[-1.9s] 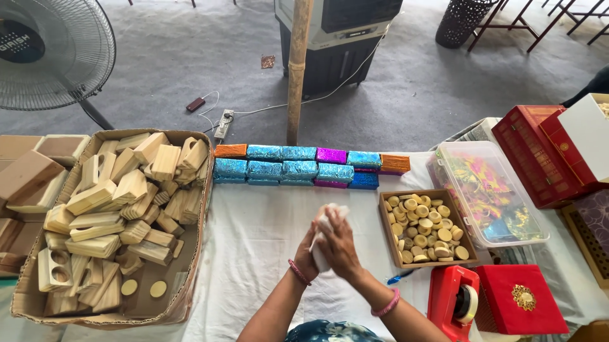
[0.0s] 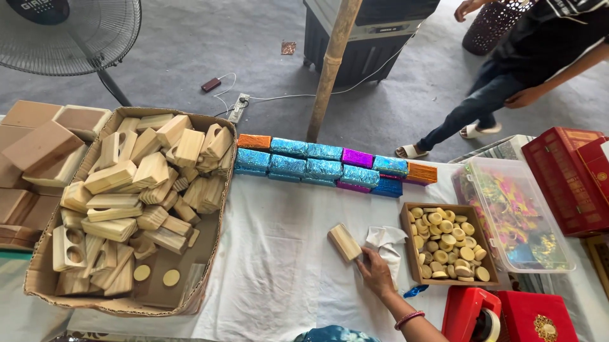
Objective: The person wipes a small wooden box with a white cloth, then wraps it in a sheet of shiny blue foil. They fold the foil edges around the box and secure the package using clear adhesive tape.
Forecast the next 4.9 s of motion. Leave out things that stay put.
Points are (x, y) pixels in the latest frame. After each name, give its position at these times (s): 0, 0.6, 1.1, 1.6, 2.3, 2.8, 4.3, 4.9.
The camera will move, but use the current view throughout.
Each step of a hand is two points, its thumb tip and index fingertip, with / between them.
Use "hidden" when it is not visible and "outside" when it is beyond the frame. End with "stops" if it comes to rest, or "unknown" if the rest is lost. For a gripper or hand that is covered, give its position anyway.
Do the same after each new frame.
blue and silver foil sheet: hidden hidden outside (165, 331) (255, 292) (258, 303) (284, 252) (270, 263)
right hand: (358, 260)/(363, 248) (359, 265)/(362, 251) (353, 259)/(357, 245) (353, 259)/(357, 244) (290, 264)/(288, 262) (299, 259)/(296, 258) (314, 253)/(316, 248) (304, 263)/(316, 259)

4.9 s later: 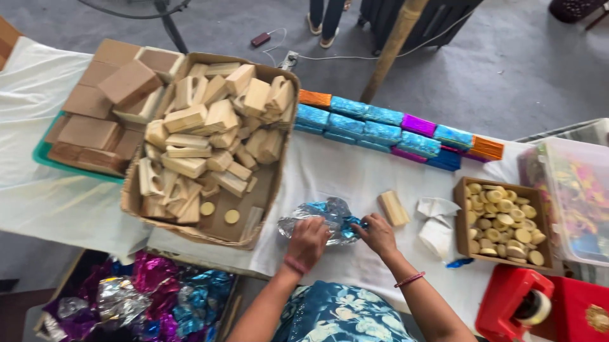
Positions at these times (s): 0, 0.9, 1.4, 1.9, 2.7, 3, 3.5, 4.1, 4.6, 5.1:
small wooden box: (393, 208) (393, 208) (393, 208) (416, 198) (362, 202) (360, 219) (360, 217) stops
blue and silver foil sheet: (322, 220) (338, 207) (340, 203) (349, 204) (359, 206) (361, 208) (354, 211) (357, 212) (356, 232) (360, 216)
left hand: (326, 236)/(323, 232) (339, 231)/(330, 203) (345, 237)/(334, 191) (358, 229)/(348, 199) (366, 234)/(347, 201) (358, 236)/(339, 198) (343, 234)/(339, 212) (338, 251)/(332, 222) (339, 231)/(335, 212) (347, 204)/(348, 200)
right hand: (353, 226)/(363, 225) (356, 213)/(360, 193) (391, 207)/(419, 191) (400, 200)/(424, 188) (364, 214)/(373, 192) (364, 232)/(362, 207) (370, 253)/(365, 246) (391, 254)/(387, 250) (379, 237)/(383, 227) (358, 207)/(358, 197)

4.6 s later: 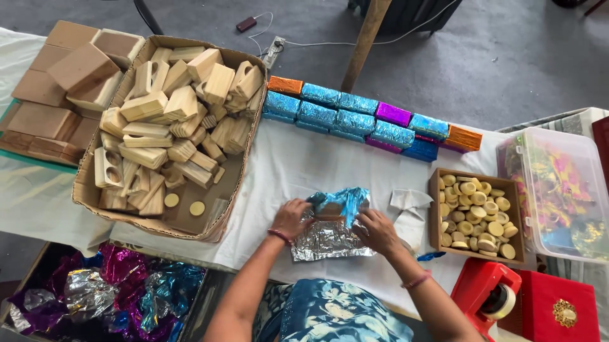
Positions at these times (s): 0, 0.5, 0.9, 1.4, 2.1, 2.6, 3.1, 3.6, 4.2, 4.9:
blue and silver foil sheet: (331, 224) (335, 208) (332, 211) (333, 207) (337, 201) (337, 202) (333, 199) (335, 195) (336, 185) (336, 186)
left hand: (315, 222)/(311, 203) (324, 196)/(326, 191) (318, 191)/(310, 169) (318, 190)/(314, 161) (306, 181)/(316, 158) (310, 190)/(312, 156) (306, 196)/(308, 172) (326, 217)/(330, 199) (320, 207)/(326, 196) (323, 197)/(314, 191)
right hand: (353, 229)/(357, 219) (334, 198)/(334, 189) (347, 177)/(356, 164) (350, 187)/(354, 165) (348, 192)/(363, 158) (349, 195)/(359, 172) (336, 221)/(336, 195) (339, 239)/(339, 231) (340, 225)/(352, 198) (361, 208)/(359, 203)

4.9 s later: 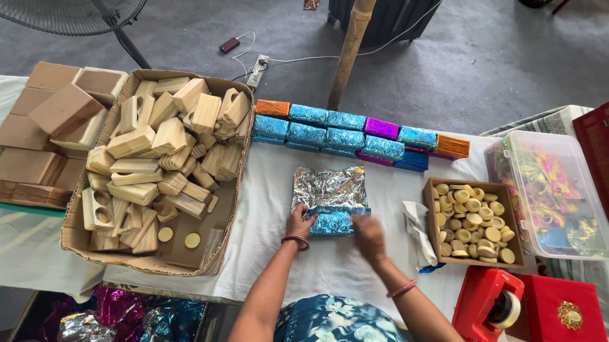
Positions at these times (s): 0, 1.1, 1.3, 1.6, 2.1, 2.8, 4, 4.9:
blue and silver foil sheet: (329, 202) (326, 201) (329, 203) (332, 218) (333, 218) (334, 218) (336, 213) (333, 210)
left hand: (318, 214)/(308, 209) (326, 235)/(326, 214) (323, 235)/(328, 216) (328, 252)/(331, 231) (330, 255)/(335, 230) (330, 254)/(334, 229) (319, 195)/(305, 176) (330, 247)/(332, 225)
right hand: (356, 224)/(353, 218) (333, 237)/(329, 205) (363, 212)/(367, 204) (330, 215)/(332, 219) (317, 198)/(317, 181) (343, 209)/(345, 196) (360, 195)/(371, 180) (348, 249)/(342, 226)

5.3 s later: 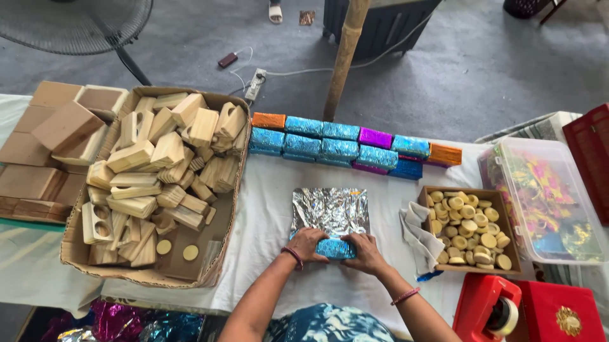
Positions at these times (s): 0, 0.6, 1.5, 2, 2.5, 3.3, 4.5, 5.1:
blue and silver foil sheet: (330, 223) (331, 225) (333, 219) (334, 225) (333, 221) (332, 250) (333, 241) (336, 244)
left hand: (328, 262)/(328, 238) (324, 264)/(327, 237) (335, 250)/(331, 227) (336, 245)/(331, 230) (334, 236)/(329, 221) (340, 247)/(331, 249) (344, 244)/(336, 242) (342, 246)/(337, 243)
right hand: (343, 265)/(343, 240) (339, 269)/(340, 241) (341, 245)/(332, 231) (338, 247)/(337, 230) (337, 239)/(335, 220) (345, 225)/(347, 206) (348, 214)/(354, 214) (363, 219)/(369, 219)

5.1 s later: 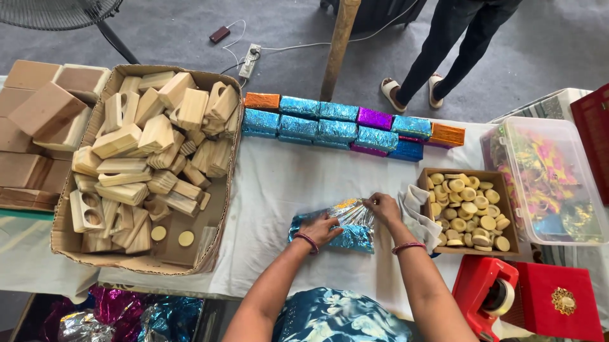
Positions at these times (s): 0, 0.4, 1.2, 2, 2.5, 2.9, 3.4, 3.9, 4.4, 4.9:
left hand: (343, 230)/(338, 226) (338, 223)/(333, 225) (334, 221)/(333, 209) (343, 255)/(336, 227) (337, 238)/(326, 224) (335, 230)/(325, 224) (340, 230)/(332, 221) (338, 239)/(334, 219) (332, 235)/(329, 225) (331, 229)/(334, 212)
right hand: (363, 202)/(370, 202) (360, 208)/(363, 202) (337, 249)/(337, 222) (342, 248)/(327, 216) (349, 207)/(361, 182) (344, 225)/(347, 214) (339, 237)/(339, 224) (342, 213)/(346, 203) (338, 228)/(337, 221) (342, 231)/(340, 228)

